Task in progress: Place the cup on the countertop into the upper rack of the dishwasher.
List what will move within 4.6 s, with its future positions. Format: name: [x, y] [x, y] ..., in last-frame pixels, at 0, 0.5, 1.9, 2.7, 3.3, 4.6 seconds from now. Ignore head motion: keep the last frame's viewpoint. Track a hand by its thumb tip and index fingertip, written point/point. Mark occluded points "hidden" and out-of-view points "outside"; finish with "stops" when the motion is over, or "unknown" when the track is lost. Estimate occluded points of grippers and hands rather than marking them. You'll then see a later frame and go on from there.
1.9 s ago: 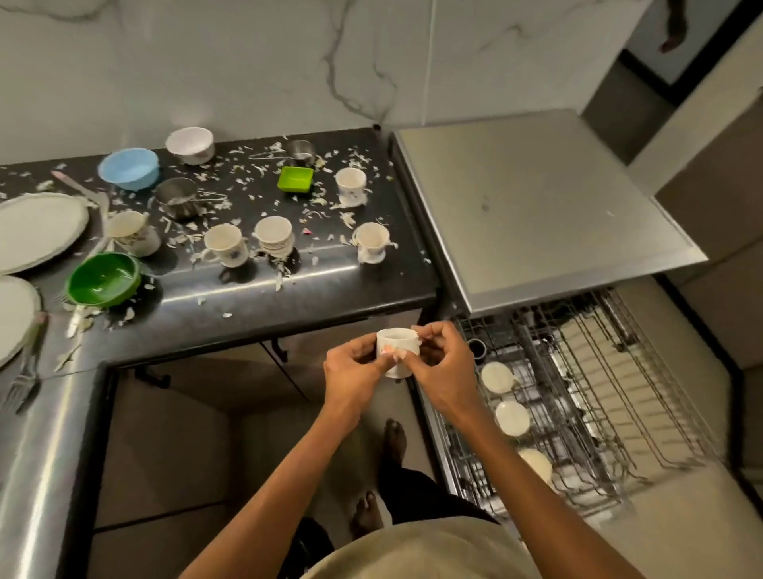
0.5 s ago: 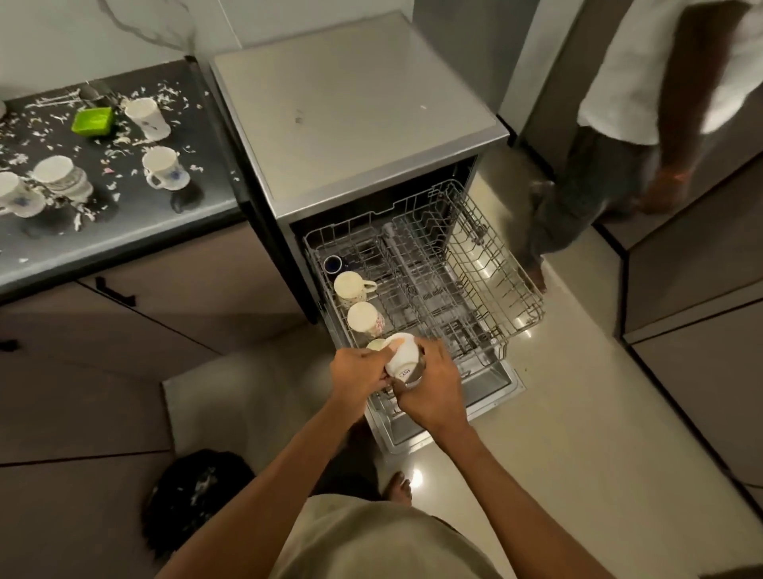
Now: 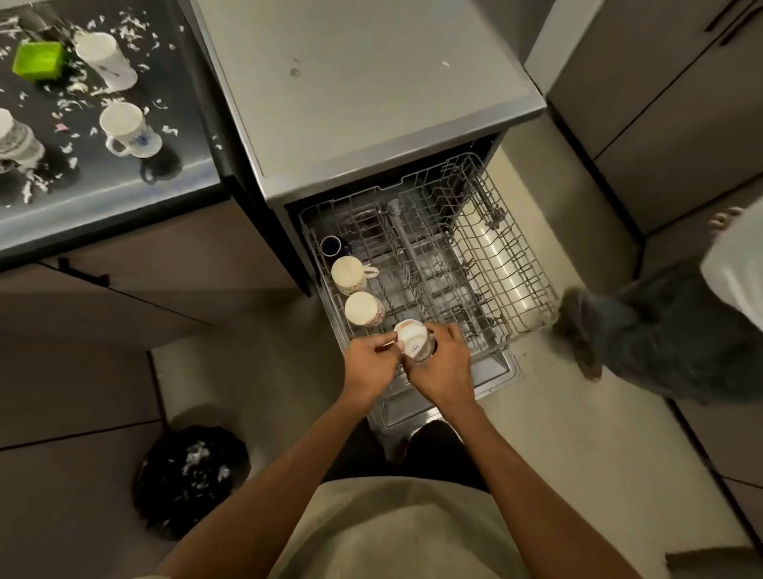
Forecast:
small white teacup: [412, 339] [423, 322] [428, 343] [424, 348] [425, 346] [428, 355]
left hand: [399, 346]/[394, 334] [413, 329]/[412, 315] [429, 386]/[410, 364] [435, 388]/[415, 360] stops
right hand: [404, 357]/[423, 327] [421, 331]/[426, 313] [425, 357]/[434, 329] [420, 363]/[429, 338] [430, 361]/[428, 334] [439, 358]/[430, 340]

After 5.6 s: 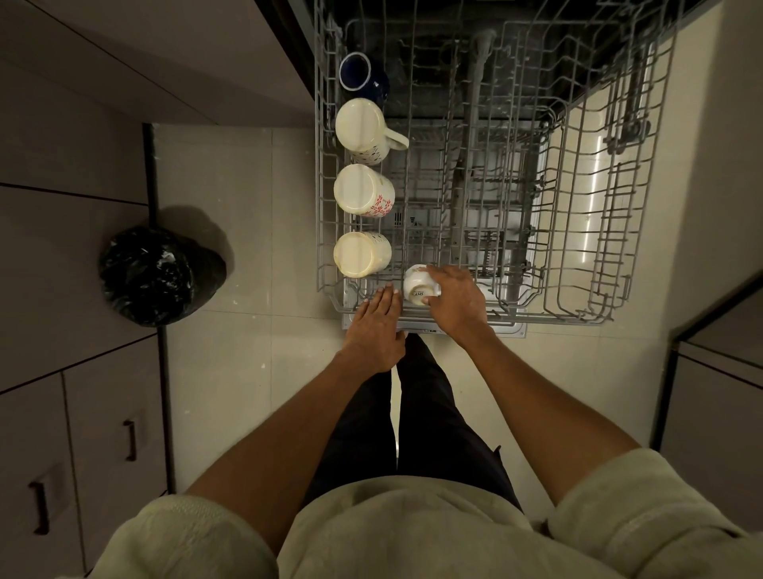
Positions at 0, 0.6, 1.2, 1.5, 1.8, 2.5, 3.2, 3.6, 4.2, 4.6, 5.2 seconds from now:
left hand: [403, 330]/[394, 288] [405, 328]/[395, 287] [404, 328]/[394, 286] [405, 328]/[395, 285] [406, 327]/[396, 283] [376, 303]/[371, 254] [342, 253]/[332, 195] [333, 228]/[312, 165] [327, 231]/[311, 166] [281, 201]/[264, 136] outside
right hand: [427, 300]/[430, 269] [425, 286]/[428, 264] [419, 297]/[428, 261] [418, 297]/[428, 260] [423, 297]/[430, 260] [413, 292]/[412, 242] [394, 215]/[392, 190] [362, 149]/[372, 102] [362, 163]/[378, 112] [296, 189]/[304, 135] outside

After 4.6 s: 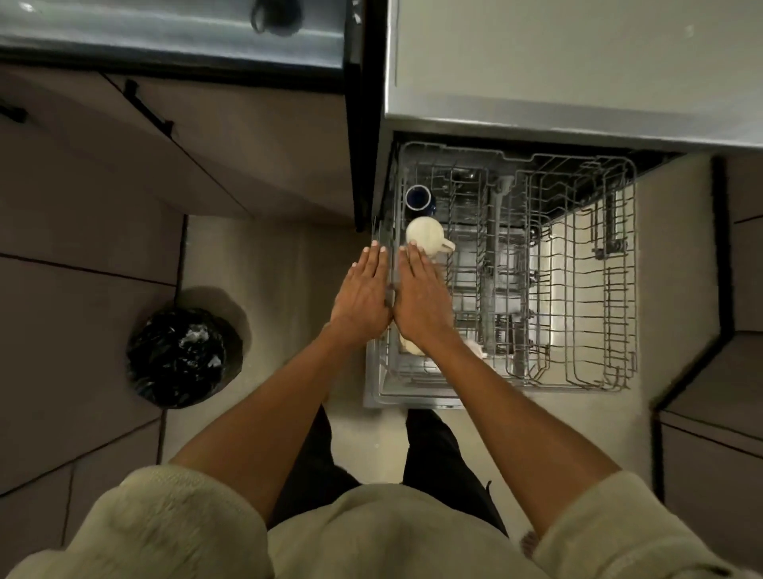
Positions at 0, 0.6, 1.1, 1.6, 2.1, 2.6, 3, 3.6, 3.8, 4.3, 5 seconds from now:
white teacup with blue flower: hidden outside outside outside [282, 25] [366, 138] [439, 229] [478, 299] [475, 306] [475, 324] [470, 315]
left hand: [384, 292]/[375, 245] [169, 178]/[147, 113] [145, 12]/outside outside [209, 14]/outside [323, 135]/[333, 100] [458, 221]/[439, 218] [482, 307]/[467, 305] [487, 312]/[485, 309] [463, 310]/[476, 309] [450, 307]/[470, 310]
right hand: [394, 283]/[403, 245] [178, 172]/[188, 111] outside outside [231, 4]/outside [354, 128]/[389, 144] [421, 243]/[464, 221] [429, 294]/[483, 297] [443, 297]/[486, 302] [478, 310]/[492, 324] [464, 307]/[484, 317]

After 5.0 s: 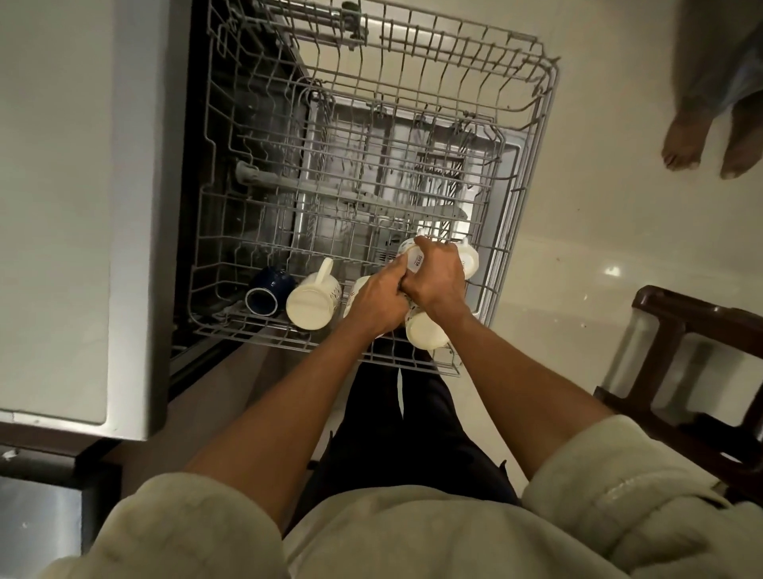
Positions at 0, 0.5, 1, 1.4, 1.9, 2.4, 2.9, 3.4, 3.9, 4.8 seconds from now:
left hand: [401, 300]/[407, 258] [404, 294]/[406, 252] [413, 291]/[406, 251] [408, 299]/[406, 251] [388, 302]/[380, 244] [173, 387]/[69, 340] outside outside outside outside
right hand: [402, 269]/[418, 238] [406, 264]/[421, 234] [418, 292]/[426, 259] [421, 293]/[427, 254] [397, 294]/[394, 241] [174, 366]/[100, 311] outside outside outside outside

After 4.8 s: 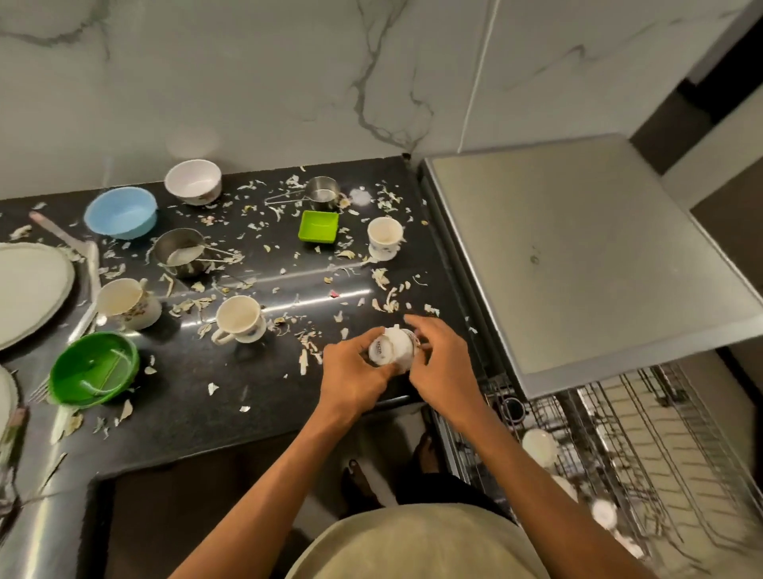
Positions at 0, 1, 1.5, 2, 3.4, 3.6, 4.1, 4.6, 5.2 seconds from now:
white patterned teacup: [392, 350] [610, 468] [620, 499] [603, 484] [596, 479] stops
left hand: [405, 369]/[398, 336] [617, 479]/[635, 460] [610, 507]/[616, 486] [575, 485]/[594, 465] [579, 478]/[591, 465] [583, 486]/[587, 473] [579, 488]/[590, 472] [592, 487]/[585, 483] [585, 492]/[586, 478]
right hand: [417, 359]/[408, 323] [625, 481]/[613, 459] [615, 500]/[619, 500] [605, 486]/[619, 483] [597, 475]/[602, 485] [592, 476]/[598, 486] [592, 486]/[601, 486] [596, 493]/[600, 488] [591, 493]/[598, 490]

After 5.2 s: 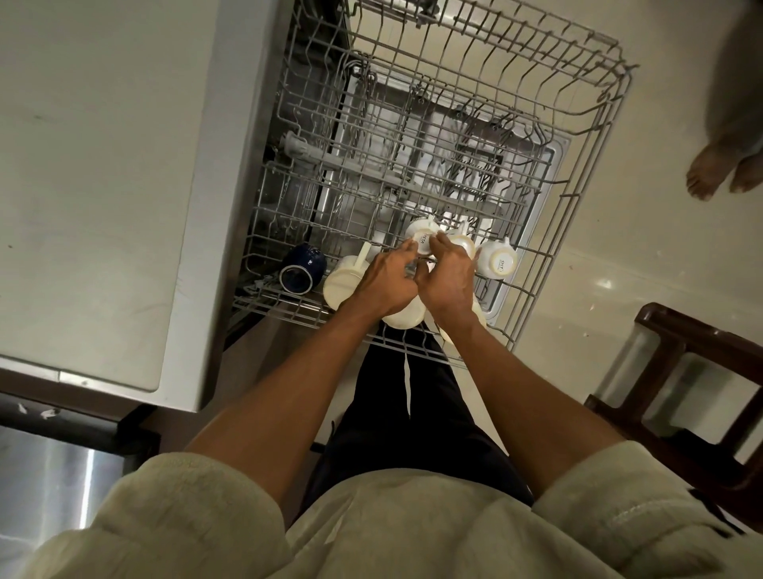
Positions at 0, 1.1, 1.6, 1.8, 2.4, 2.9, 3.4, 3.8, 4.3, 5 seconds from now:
left hand: [412, 280]/[411, 247] [405, 274]/[412, 233] [413, 266]/[411, 229] [415, 268]/[412, 230] [397, 277]/[402, 223] [273, 337]/[224, 266] outside outside outside outside
right hand: [424, 262]/[431, 241] [418, 266]/[425, 231] [418, 266]/[426, 243] [413, 268]/[421, 251] [412, 273]/[420, 226] [286, 316]/[253, 241] outside outside outside outside

